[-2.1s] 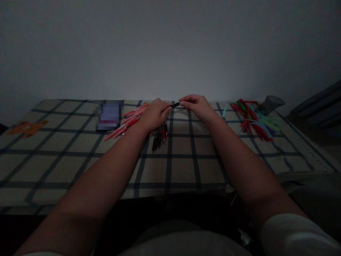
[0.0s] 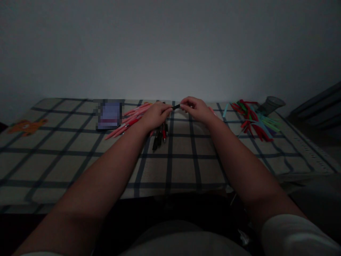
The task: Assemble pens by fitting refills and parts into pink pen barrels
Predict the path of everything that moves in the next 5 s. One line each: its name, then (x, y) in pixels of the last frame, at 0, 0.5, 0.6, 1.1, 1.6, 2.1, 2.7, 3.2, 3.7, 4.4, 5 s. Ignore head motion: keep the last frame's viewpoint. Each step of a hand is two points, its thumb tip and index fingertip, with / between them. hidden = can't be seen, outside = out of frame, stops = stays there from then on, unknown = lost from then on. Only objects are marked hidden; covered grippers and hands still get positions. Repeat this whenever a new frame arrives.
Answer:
right hand: (180, 107)/(180, 107) (180, 111)/(180, 112) (179, 111)/(180, 112) (179, 105)/(182, 115) (180, 106)/(181, 115) (179, 107)/(185, 115) (180, 104)/(184, 116) (180, 105)/(185, 115) (180, 108)/(183, 113) (179, 107)/(184, 116) (180, 104)/(183, 112)

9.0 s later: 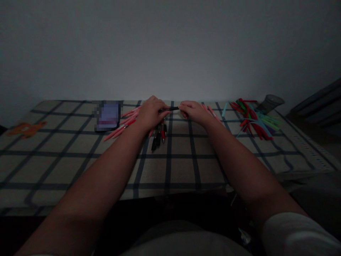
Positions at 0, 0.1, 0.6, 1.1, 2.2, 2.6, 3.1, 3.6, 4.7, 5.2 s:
black pen: (168, 109) (169, 109) (174, 105) (187, 99) (199, 108) (195, 116) (197, 120) (198, 120) (196, 109) (196, 109)
left hand: (170, 113)/(169, 111) (170, 112)/(168, 110) (176, 111)/(173, 109) (178, 117)/(177, 112) (177, 120)/(177, 118) (177, 121)/(177, 119) (177, 121)/(177, 120) (177, 121)/(177, 120) (170, 116)/(171, 115) (159, 108)/(160, 107)
right hand: (178, 106)/(185, 114) (178, 105)/(184, 113) (178, 96)/(182, 104) (192, 86)/(192, 94) (194, 103)/(196, 104) (190, 111)/(191, 110) (192, 112)/(191, 109) (192, 112)/(191, 109) (187, 105)/(186, 105) (172, 118)/(168, 116)

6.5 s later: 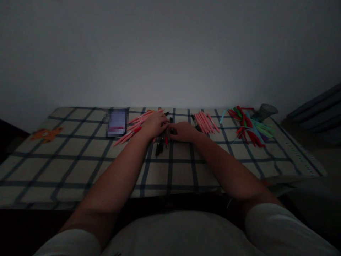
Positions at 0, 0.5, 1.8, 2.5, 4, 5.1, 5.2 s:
black pen: (172, 128) (174, 125) (175, 121) (178, 123) (174, 119) stops
left hand: (168, 124)/(170, 123) (167, 124)/(172, 117) (176, 123)/(171, 124) (182, 123)/(176, 128) (176, 120)/(175, 124) stops
right hand: (170, 135)/(168, 131) (174, 129)/(172, 125) (179, 108)/(181, 122) (180, 107)/(183, 121) (178, 109)/(180, 116) stops

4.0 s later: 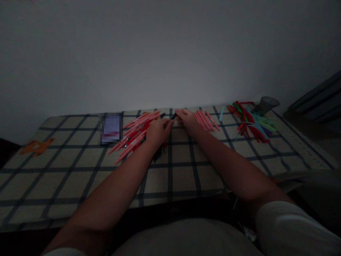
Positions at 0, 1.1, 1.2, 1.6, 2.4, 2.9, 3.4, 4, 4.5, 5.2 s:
right hand: (174, 109)/(177, 117) (172, 109)/(177, 117) (172, 111)/(178, 118) (174, 110)/(173, 112) (173, 111)/(175, 115) (173, 113)/(172, 114) (171, 112)/(178, 119) (171, 112)/(175, 118) (172, 114)/(170, 113) (172, 110)/(177, 118)

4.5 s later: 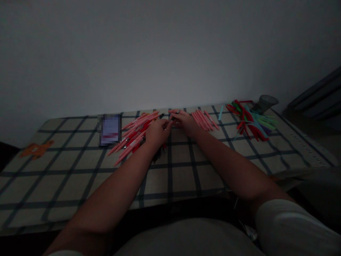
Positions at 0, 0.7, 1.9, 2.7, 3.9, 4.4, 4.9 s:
right hand: (171, 115)/(169, 113) (171, 110)/(176, 118) (172, 111)/(170, 112) (174, 111)/(171, 114) (171, 112)/(172, 112) (171, 113)/(171, 107) (170, 112)/(176, 119)

